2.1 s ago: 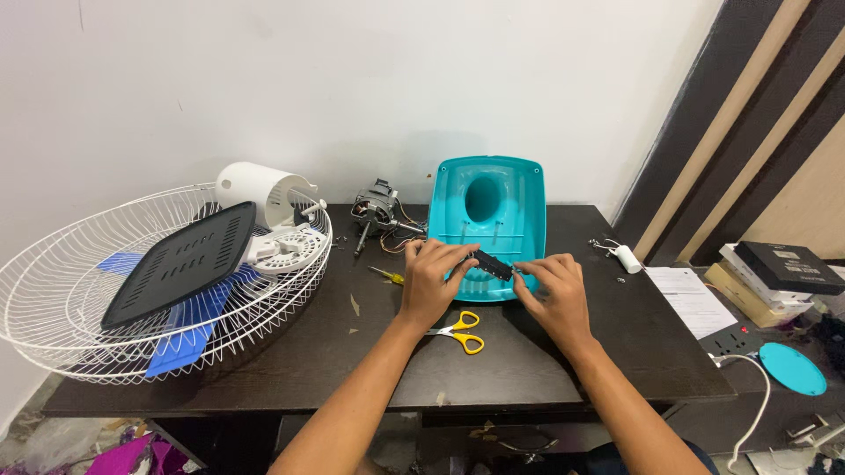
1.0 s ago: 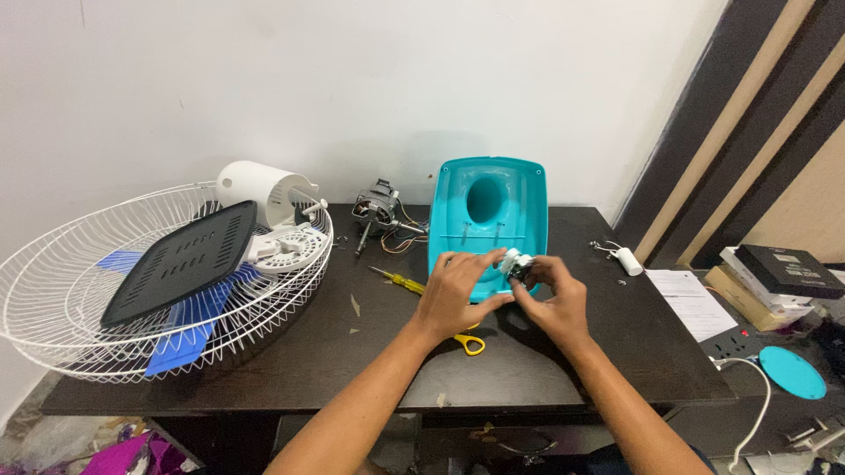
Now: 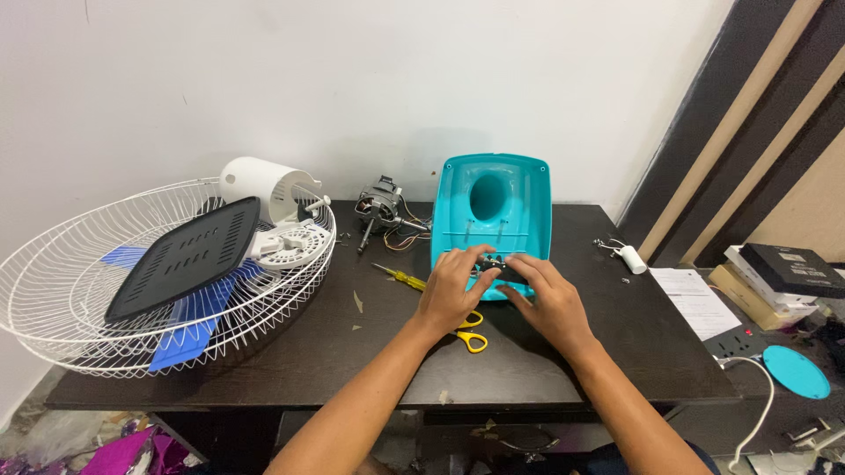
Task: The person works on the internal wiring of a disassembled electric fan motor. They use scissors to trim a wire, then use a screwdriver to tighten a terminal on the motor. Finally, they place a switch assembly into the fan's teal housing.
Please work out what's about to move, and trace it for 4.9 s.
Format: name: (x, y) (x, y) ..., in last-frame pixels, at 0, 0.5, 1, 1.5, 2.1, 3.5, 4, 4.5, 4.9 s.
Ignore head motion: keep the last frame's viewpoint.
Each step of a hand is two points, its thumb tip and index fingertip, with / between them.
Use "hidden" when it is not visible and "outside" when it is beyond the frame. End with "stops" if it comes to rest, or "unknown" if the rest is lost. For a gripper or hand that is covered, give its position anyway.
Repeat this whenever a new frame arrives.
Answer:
left hand: (498, 275)/(491, 251) (488, 262)/(477, 250) (484, 264)/(492, 248) (498, 275)/(494, 250) (495, 271)/(492, 250) (487, 273)/(460, 215) (471, 267)/(464, 223) (485, 283)/(476, 243) (485, 271)/(476, 246)
right hand: (506, 287)/(513, 258) (514, 280)/(522, 256) (512, 284)/(517, 260) (515, 283)/(519, 257) (511, 281)/(536, 235) (516, 277)/(523, 254) (515, 277)/(519, 255) stops

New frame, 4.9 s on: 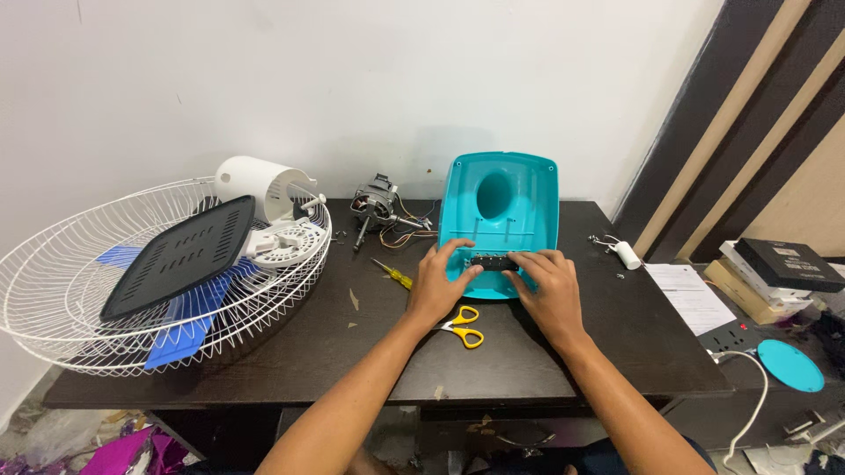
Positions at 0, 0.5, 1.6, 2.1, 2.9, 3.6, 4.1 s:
right hand: (506, 277)/(511, 255) (516, 280)/(516, 246) (552, 261)/(555, 255) (579, 276)/(589, 263) (620, 279)/(626, 275) stops

